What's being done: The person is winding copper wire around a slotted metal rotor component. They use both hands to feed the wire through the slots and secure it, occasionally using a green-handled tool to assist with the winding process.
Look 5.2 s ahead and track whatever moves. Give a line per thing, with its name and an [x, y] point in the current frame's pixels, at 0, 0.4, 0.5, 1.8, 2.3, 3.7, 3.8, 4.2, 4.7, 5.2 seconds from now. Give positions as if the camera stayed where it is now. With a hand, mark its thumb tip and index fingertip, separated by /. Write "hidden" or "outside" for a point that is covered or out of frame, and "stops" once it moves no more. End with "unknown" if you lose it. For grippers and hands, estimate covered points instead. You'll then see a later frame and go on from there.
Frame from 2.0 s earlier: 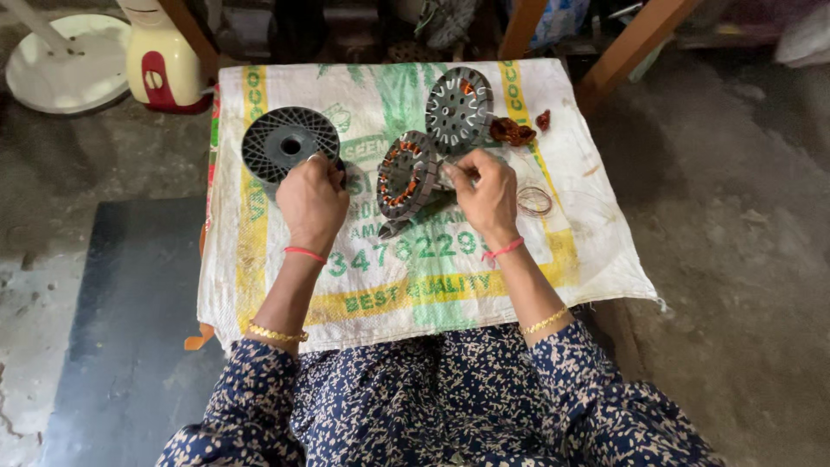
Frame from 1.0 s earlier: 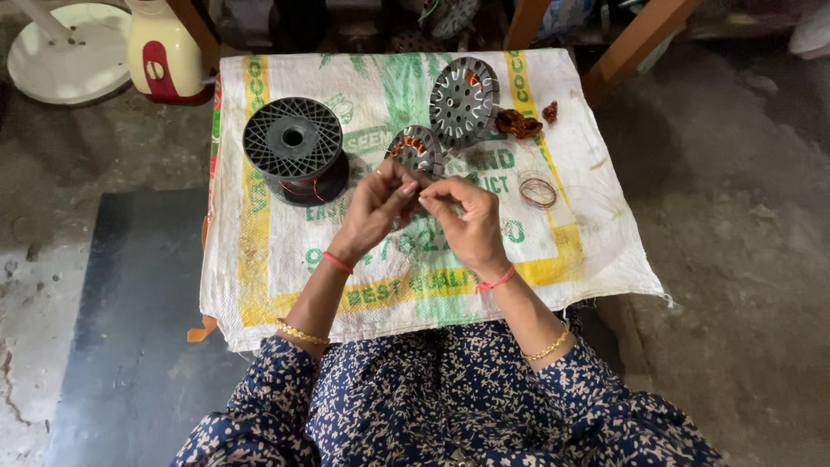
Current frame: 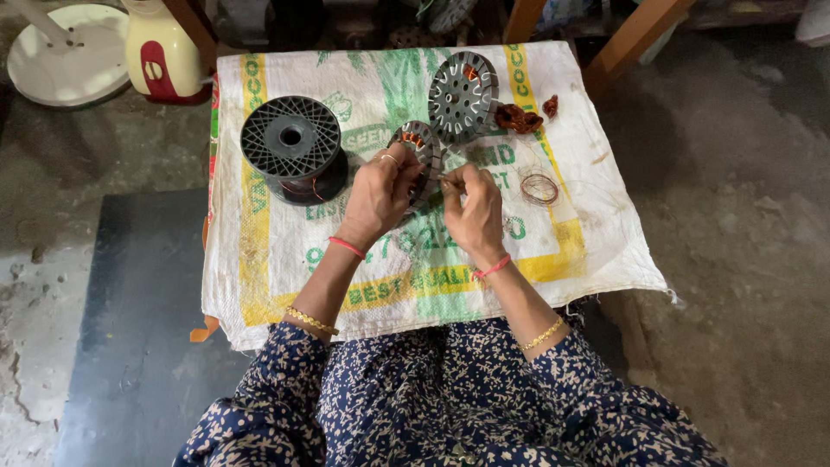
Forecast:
small loop of copper wire: [539, 188] [539, 188] [539, 188] [539, 188] [539, 188] [539, 188] [539, 188] [539, 188] [544, 190] [584, 181]
thin copper wire strand: [436, 176] [436, 173] [437, 165] [415, 140] [407, 151] [378, 203] [377, 203] [382, 211] [366, 211] [369, 213]
left hand: [415, 167]/[407, 166] [421, 153]/[415, 158] [419, 142]/[417, 150] [390, 132]/[368, 140] [377, 151]/[360, 163] [360, 204]/[357, 227] [360, 205]/[357, 228] stops
right hand: [450, 184]/[452, 183] [451, 165]/[455, 168] [449, 161]/[451, 163] [445, 145]/[445, 141] [439, 154]/[439, 150] [396, 202]/[396, 193] [396, 197]/[398, 189] [407, 200]/[406, 198] [546, 190]/[548, 184] [507, 220]/[511, 190]

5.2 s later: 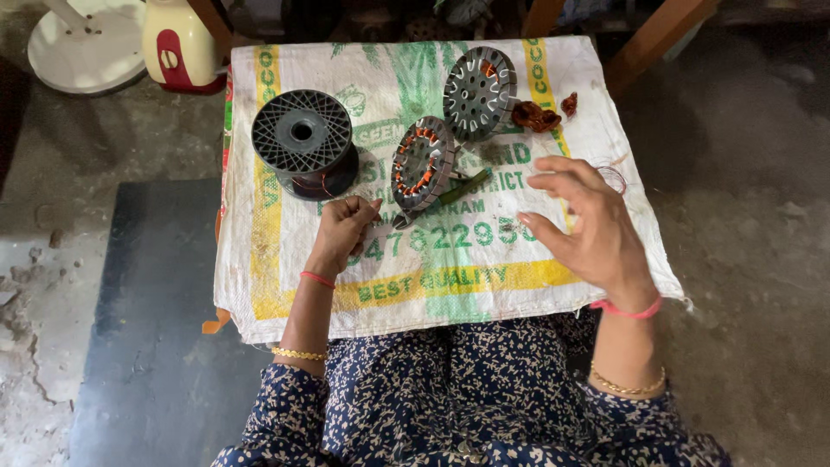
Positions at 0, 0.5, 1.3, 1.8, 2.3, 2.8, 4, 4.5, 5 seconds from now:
black plastic spool of copper wire: [306, 143] [306, 143] [306, 143] [306, 143] [306, 143] [306, 143] [306, 143] [319, 50] [422, 99]
slotted metal rotor with copper windings: [424, 163] [424, 163] [424, 163] [424, 163] [424, 163] [433, 150] [407, 161] [410, 157] [394, 165]
thin copper wire strand: [383, 204] [388, 208] [382, 209] [421, 235] [441, 204] [434, 203] hidden hidden hidden
left hand: [379, 200]/[373, 222] [381, 202]/[377, 223] [375, 208]/[374, 228] [425, 268]/[426, 260] [450, 195]/[412, 141] [450, 169]/[440, 114] [427, 170]/[400, 116] [430, 175]/[407, 114] [422, 174]/[387, 117]
right hand: [528, 219]/[534, 187] [409, 250]/[415, 248] [490, 201]/[498, 206] [420, 210]/[429, 197] [441, 212]/[439, 206] [437, 211]/[438, 217] [346, 85]/[362, 69] [368, 39]/[369, 44] [462, 94]/[463, 103]

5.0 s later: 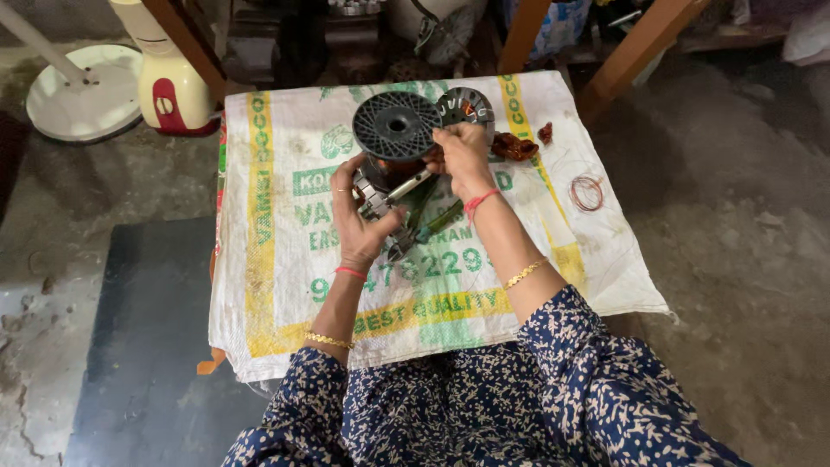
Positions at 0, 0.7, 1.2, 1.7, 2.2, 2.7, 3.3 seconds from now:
black plastic spool of copper wire: [398, 136] [403, 158] [403, 154] [403, 154] [403, 154] [404, 145] [401, 142]
left hand: [403, 208]/[365, 156] [402, 205]/[342, 124] [406, 239]/[350, 151] [398, 253]/[352, 153] [418, 237]/[336, 157] [407, 235]/[360, 155] [402, 229]/[365, 154]
right hand: [437, 128]/[439, 136] [439, 142]/[438, 147] [450, 178]/[452, 187] [440, 191]/[445, 190] [434, 195]/[443, 191] [421, 207]/[431, 176] [412, 225]/[429, 186]

